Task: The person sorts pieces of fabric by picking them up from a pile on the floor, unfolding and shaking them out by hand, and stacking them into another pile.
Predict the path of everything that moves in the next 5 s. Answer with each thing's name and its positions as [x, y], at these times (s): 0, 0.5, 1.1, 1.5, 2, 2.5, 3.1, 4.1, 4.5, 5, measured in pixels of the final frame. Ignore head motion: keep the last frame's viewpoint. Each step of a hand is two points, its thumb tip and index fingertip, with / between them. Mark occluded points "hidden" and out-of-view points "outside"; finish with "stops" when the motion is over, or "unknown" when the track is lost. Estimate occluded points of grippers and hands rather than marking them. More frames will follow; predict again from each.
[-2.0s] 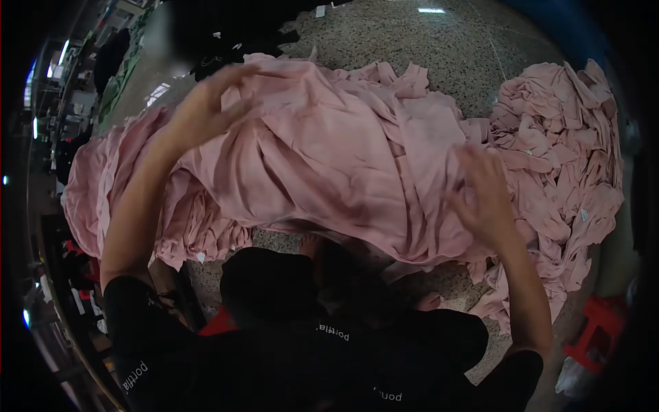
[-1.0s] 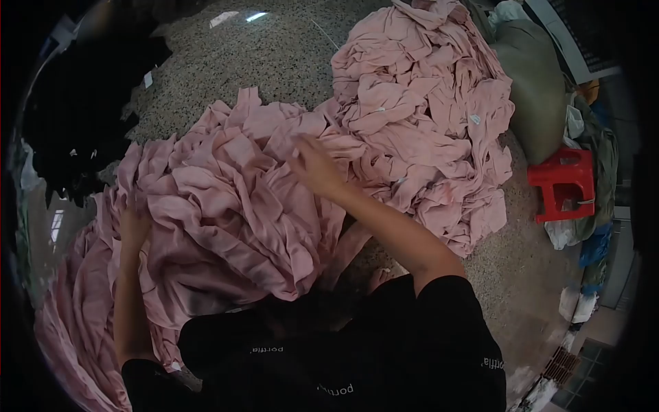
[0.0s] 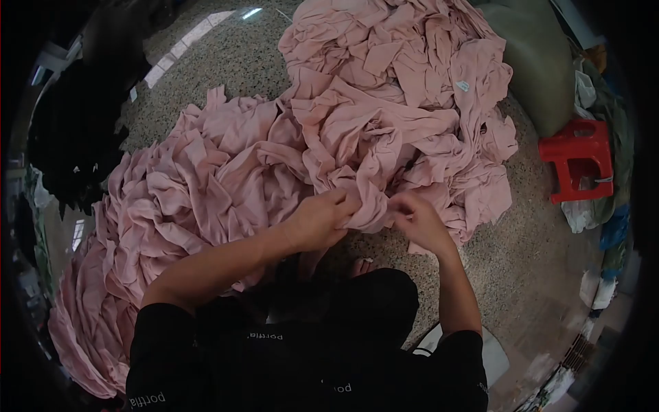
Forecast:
pink garment: [355, 160] [345, 160] [305, 203] [269, 197] [266, 207] [263, 208] [288, 211] [227, 212] stops
pink garment: hidden hidden hidden hidden hidden hidden hidden [419, 151] [437, 155] [430, 166]
left hand: [343, 227]/[354, 207] [329, 253]/[349, 235] [283, 205]/[295, 194] [248, 224]/[262, 211] [221, 223]/[237, 209] [218, 227]/[236, 210] [219, 156]/[229, 135] [163, 316]/[148, 294] [204, 245]/[195, 189] [267, 234]/[288, 215]
right hand: [397, 211]/[391, 200] [392, 129]/[393, 116] [354, 215]/[355, 220] [304, 206]/[296, 189] [320, 218]/[312, 209] [314, 222]/[307, 213] [367, 201]/[364, 195] [349, 167]/[339, 145] [383, 182]/[374, 164] [387, 164]/[398, 147]

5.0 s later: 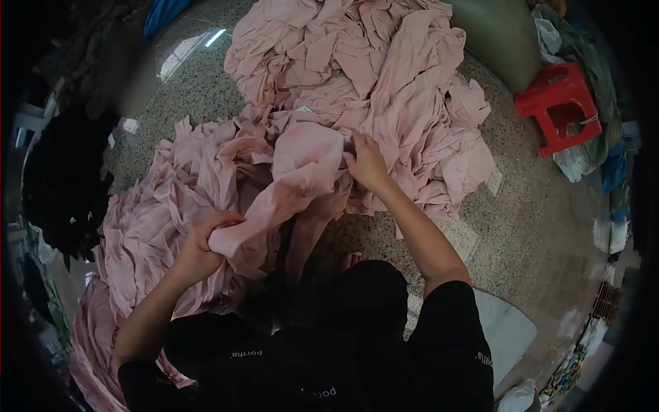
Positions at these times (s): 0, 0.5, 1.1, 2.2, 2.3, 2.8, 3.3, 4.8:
pink garment: [376, 144] [372, 140] [333, 173] [192, 114] [167, 91] [154, 254] [164, 243] [164, 243]
pink garment: hidden hidden hidden [305, 193] [305, 193] [305, 193] [314, 194] [265, 217]
left hand: [228, 242]/[241, 220] [234, 297]/[246, 266] [282, 199]/[299, 183] unknown
right hand: [343, 154]/[350, 135] [344, 143]/[354, 128] [255, 287]/[248, 280] [262, 14]/[270, 2] [209, 15]/outside [228, 266]/[211, 264] [343, 175]/[331, 163] [281, 178]/[279, 174]

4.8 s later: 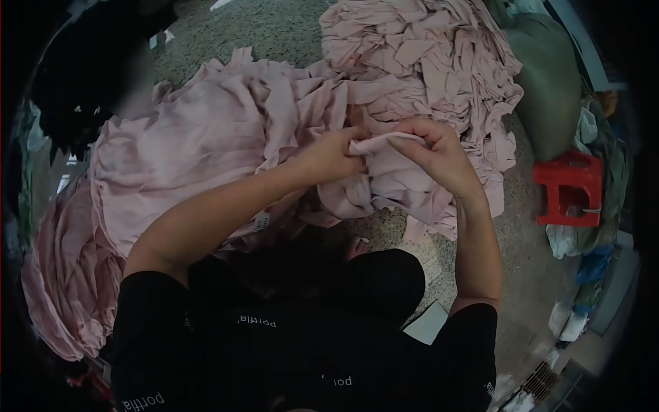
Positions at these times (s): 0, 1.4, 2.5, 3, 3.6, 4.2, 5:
pink garment: [381, 170] [379, 85] [213, 132] stops
pink garment: hidden hidden [381, 154] [496, 153] [436, 103] [436, 90] [387, 93]
left hand: [357, 158]/[366, 127] outside [136, 188]/[141, 163] [384, 82]/[393, 71] [397, 42]/[410, 49] outside/[434, 6] [361, 27]/[377, 25]
right hand: [396, 142]/[390, 138] [434, 74]/[437, 73] [378, 169]/[375, 154] [579, 184]/[582, 165] [502, 131]/[511, 119] [446, 68]/[452, 41] [425, 69]/[440, 57]

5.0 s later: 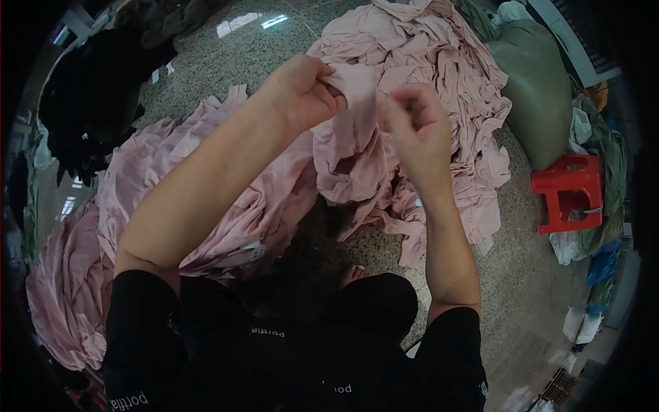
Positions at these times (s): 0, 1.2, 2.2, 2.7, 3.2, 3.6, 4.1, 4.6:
pink garment: [350, 129] [144, 147] [216, 173] stops
pink garment: hidden hidden [359, 175] [355, 153] [375, 165] [367, 161] [379, 156] [333, 89]
left hand: [329, 68]/[343, 64] [33, 180]/[39, 165] [346, 170]/[336, 148] [351, 144]/[361, 140] [335, 148]/[342, 147] [347, 184]/[359, 167] [354, 184]/[378, 165] outside
right hand: [386, 101]/[402, 87] [195, 159]/[188, 154] [328, 261]/[316, 255] [395, 178]/[404, 155] [460, 169]/[457, 160] [413, 174]/[406, 163] [375, 204]/[359, 194] [405, 72]/[410, 59]

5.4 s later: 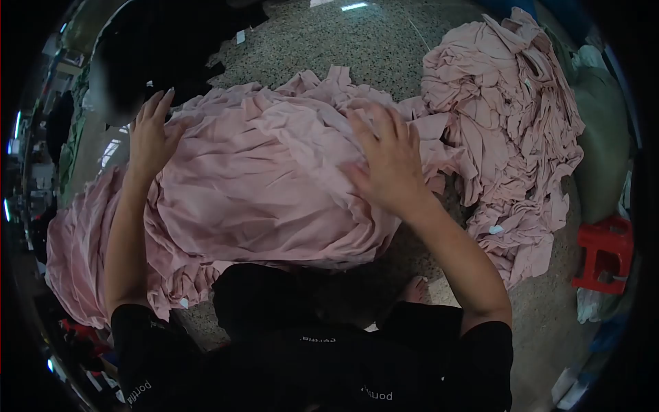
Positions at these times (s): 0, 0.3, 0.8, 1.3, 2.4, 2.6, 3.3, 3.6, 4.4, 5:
pink garment: [273, 180] [403, 198] [403, 198] [403, 198] [403, 198] [403, 198] [403, 198] [403, 198] [403, 198] hidden
pink garment: hidden hidden [496, 185] [533, 195] [515, 120] [518, 107] [440, 143] [448, 159] outside [278, 187]
left hand: [182, 126]/[171, 101] [197, 170]/[187, 152] [165, 143]/[157, 127] [494, 191]/[507, 149] [560, 74]/[559, 73] [574, 109]/[564, 94] [488, 103]/[496, 108] [473, 159]/[456, 112] unknown
right hand: [347, 169]/[355, 126] [327, 182]/[346, 153] [501, 212]/[512, 193] [552, 207]/[559, 194] [613, 143]/[615, 131] unknown

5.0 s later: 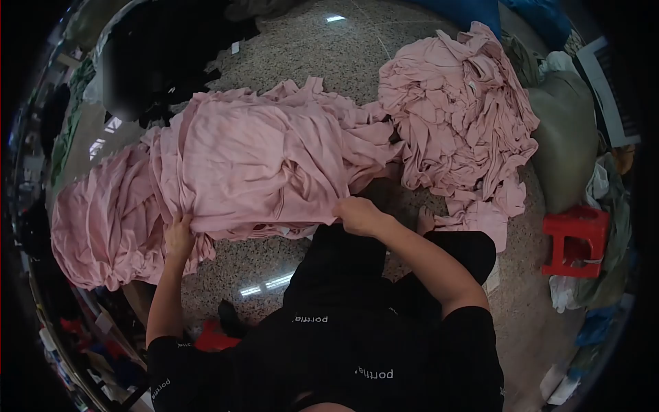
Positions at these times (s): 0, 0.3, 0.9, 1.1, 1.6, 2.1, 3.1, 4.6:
pink garment: [263, 165] [279, 141] [279, 141] [279, 141] [279, 141] [279, 141] [279, 141] hidden
pink garment: hidden hidden [453, 187] [432, 195] [400, 168] [423, 180] [430, 166] [280, 146]
pink garment: [484, 218] [484, 218] [484, 218] [484, 218] [484, 218] [484, 218] [484, 218] [473, 231]
left hand: [190, 229]/[190, 216] [187, 218]/[187, 203] [387, 157]/[397, 136] [431, 180]/[436, 163] [432, 113]/[434, 114] [352, 105]/[356, 106] [420, 164]/[427, 156] [178, 153]/[173, 137]
right hand: [345, 217]/[339, 215] [402, 193]/[398, 174] [467, 179]/[470, 172] [449, 175]/[450, 157] [456, 192]/[456, 181] [483, 215]/[482, 215] [478, 170]/[479, 165] [475, 231]/[482, 229]

